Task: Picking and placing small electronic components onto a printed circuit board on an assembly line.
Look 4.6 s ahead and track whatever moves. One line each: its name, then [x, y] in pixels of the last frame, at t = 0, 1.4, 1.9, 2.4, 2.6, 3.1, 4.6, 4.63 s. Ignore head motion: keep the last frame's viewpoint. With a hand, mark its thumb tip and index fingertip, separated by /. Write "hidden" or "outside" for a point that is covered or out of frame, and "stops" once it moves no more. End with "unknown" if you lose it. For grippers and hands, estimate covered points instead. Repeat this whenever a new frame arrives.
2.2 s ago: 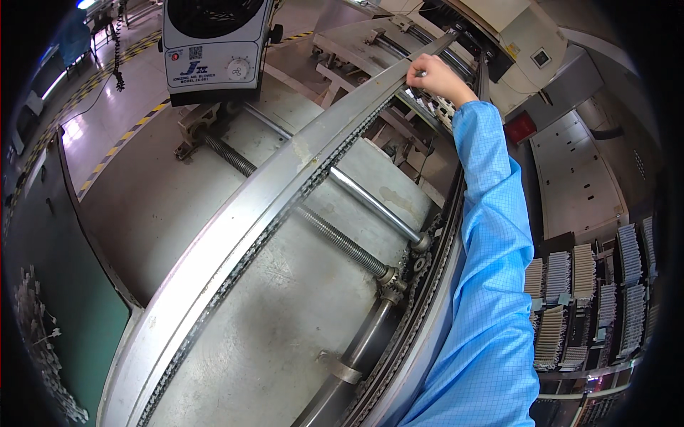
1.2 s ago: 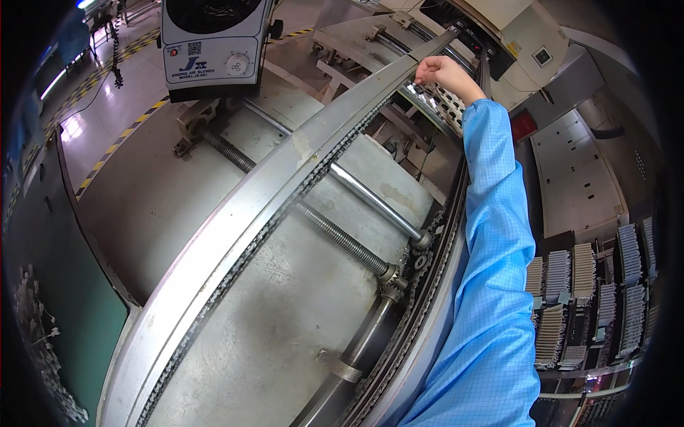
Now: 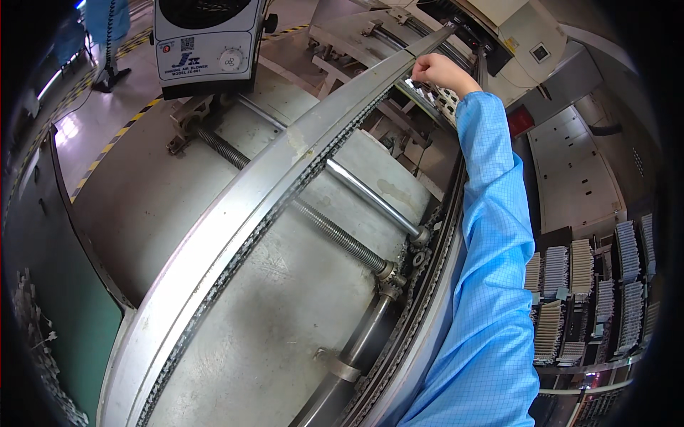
green carrier tray with circuit board panel: [440, 98] [435, 92] [433, 91] [440, 82] [447, 80] [449, 77] [488, 81] [488, 81]
right hand: [415, 78]/[418, 76] [441, 110]/[431, 70] [429, 123]/[427, 70] [432, 105]/[451, 66] [437, 103]/[457, 69] [448, 89]/[454, 75] outside/[132, 425] [140, 424]/[122, 418]

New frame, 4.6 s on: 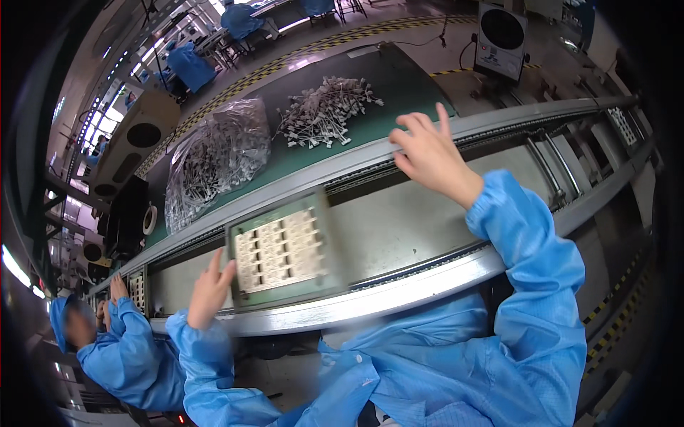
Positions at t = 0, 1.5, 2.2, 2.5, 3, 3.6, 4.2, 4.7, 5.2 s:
green carrier tray with circuit board panel: [278, 252] [352, 236] stops
short white connector cable: hidden [384, 100] [305, 171] [312, 185] [316, 186] stops
short white connector cable: hidden hidden [248, 172] [243, 179] [271, 189] [283, 196] stops
short white connector cable: hidden hidden hidden hidden hidden hidden [365, 116] [359, 130] [384, 122]
left hand: [232, 264]/[219, 251] [304, 58]/[307, 54] [245, 198]/[248, 183] [265, 208]/[256, 192] [276, 212]/[274, 202] [288, 221]/[286, 219] [289, 224]/[291, 221] [291, 212]/[291, 204] [373, 152]/[374, 149]
right hand: [401, 154]/[398, 141] [407, 94]/[406, 88] [332, 180]/[328, 174] [341, 206]/[337, 200] [344, 204]/[341, 201] [361, 182]/[349, 181] [375, 116]/[380, 114] [389, 119]/[381, 119] [395, 141]/[397, 137]

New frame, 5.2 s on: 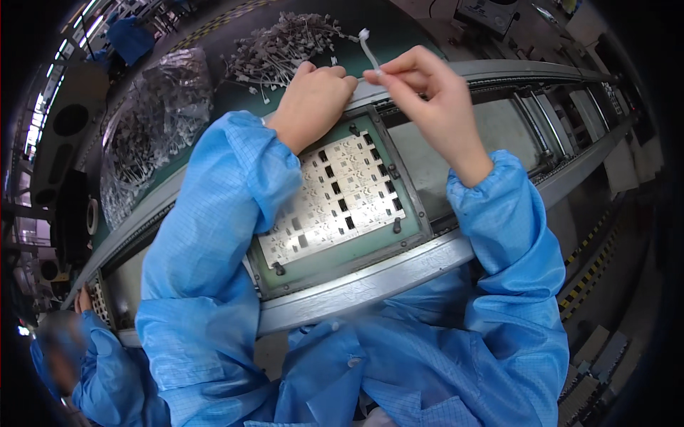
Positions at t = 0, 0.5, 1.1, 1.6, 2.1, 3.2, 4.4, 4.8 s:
short white connector cable: [371, 54] [307, 122] [298, 135] [307, 125] stops
short white connector cable: hidden [236, 114] [204, 169] [230, 173] [242, 174] [246, 175] [243, 167] [238, 178]
short white connector cable: hidden hidden hidden hidden hidden [342, 95] [357, 57] [357, 45]
left hand: [343, 96]/[344, 92] [208, 125]/[219, 113] [224, 185]/[223, 174] [247, 202]/[247, 200] [247, 209]/[242, 206] [249, 208]/[248, 205] [253, 208]/[256, 190] [253, 178]/[259, 162]
right hand: [383, 79]/[385, 74] [347, 138]/[347, 135] [366, 153]/[355, 151] [332, 70]/[337, 62] outside/[351, 2] [356, 26]/[368, 33] [391, 31]/[385, 32] [376, 86]/[381, 73]

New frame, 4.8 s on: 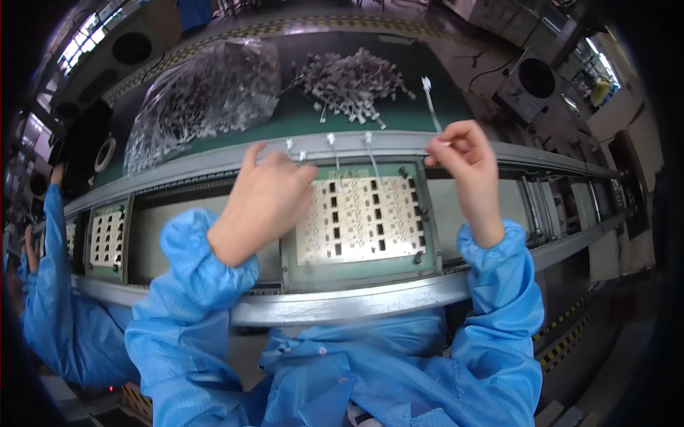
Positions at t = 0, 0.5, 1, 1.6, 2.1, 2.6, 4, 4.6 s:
short white connector cable: [432, 107] [391, 132] [344, 138] [343, 170] [343, 172] [353, 172] [358, 173] [355, 177]
left hand: [303, 181]/[313, 169] [314, 116]/[319, 113] [320, 92]/[323, 88] [314, 74]/[306, 74] [333, 57]/[332, 56] [294, 163]/[299, 152] unknown
right hand: [435, 143]/[440, 135] [393, 168]/[395, 162] [347, 180]/[350, 171] [361, 199]/[360, 193] [360, 199]/[355, 192] [368, 191]/[364, 183] [371, 198]/[370, 192] [375, 202]/[368, 198]

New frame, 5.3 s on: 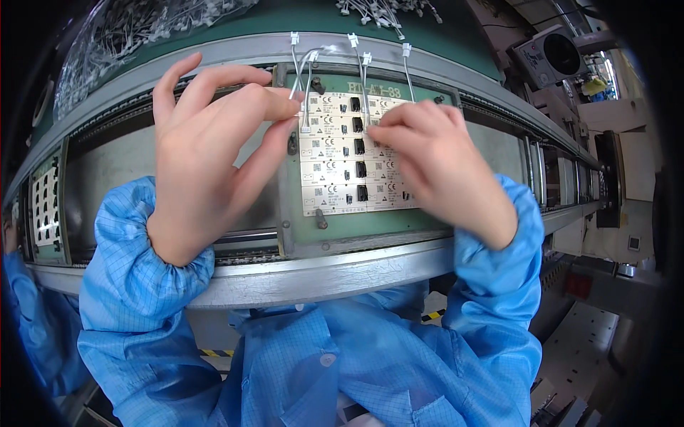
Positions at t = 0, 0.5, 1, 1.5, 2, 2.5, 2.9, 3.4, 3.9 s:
short white connector cable: [366, 92] [384, 89] stops
short white connector cable: [305, 62] [328, 99] [332, 104] [326, 103] [344, 96] stops
short white connector cable: hidden hidden hidden hidden [512, 82] [484, 76] [477, 76] [387, 82] [377, 111]
short white connector cable: hidden hidden hidden hidden hidden hidden outside outside [332, 95]
left hand: [265, 123]/[283, 112] [296, 155]/[301, 149] [291, 150]/[292, 146] [284, 152]/[292, 145] [301, 113]/[313, 93] [348, 5]/outside outside [338, 27]/[339, 13] [300, 150]/[315, 145]
right hand: [408, 146]/[379, 127] [396, 31]/[403, 33] outside [516, 58]/[513, 46] [505, 100]/[508, 84] [468, 115]/[473, 96] [467, 113]/[469, 94] [407, 134]/[406, 119] [394, 156]/[392, 148]

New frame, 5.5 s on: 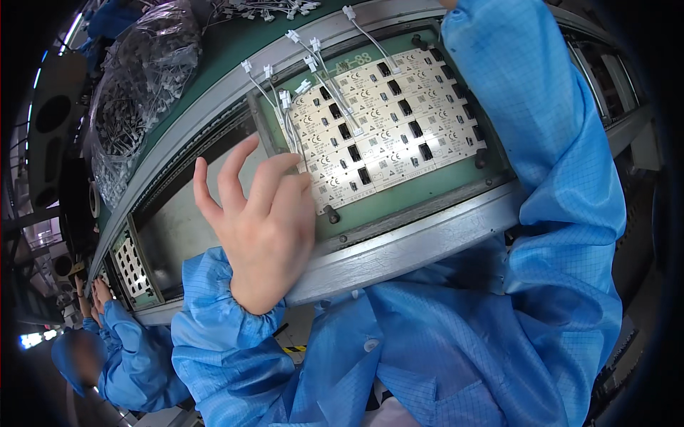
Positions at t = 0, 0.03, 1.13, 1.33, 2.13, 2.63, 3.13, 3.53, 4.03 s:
short white connector cable: hidden hidden [354, 63] [334, 70] [343, 113] [343, 116] [350, 119] [352, 113] [352, 113]
short white connector cable: hidden hidden [311, 5] outside [277, 54] [255, 90] [289, 123] [312, 133] [302, 142]
left hand: [296, 191]/[298, 185] [296, 192]/[297, 186] [300, 7]/outside outside [268, 58]/[278, 42] [247, 138]/[256, 117] [263, 139]/[271, 120] [303, 179]/[298, 170] [299, 185]/[299, 178]
right hand: outside outside [396, 100]/[386, 92] [378, 105]/[370, 97] [397, 143]/[391, 136] [413, 141]/[396, 136] [445, 152]/[397, 145] outside outside

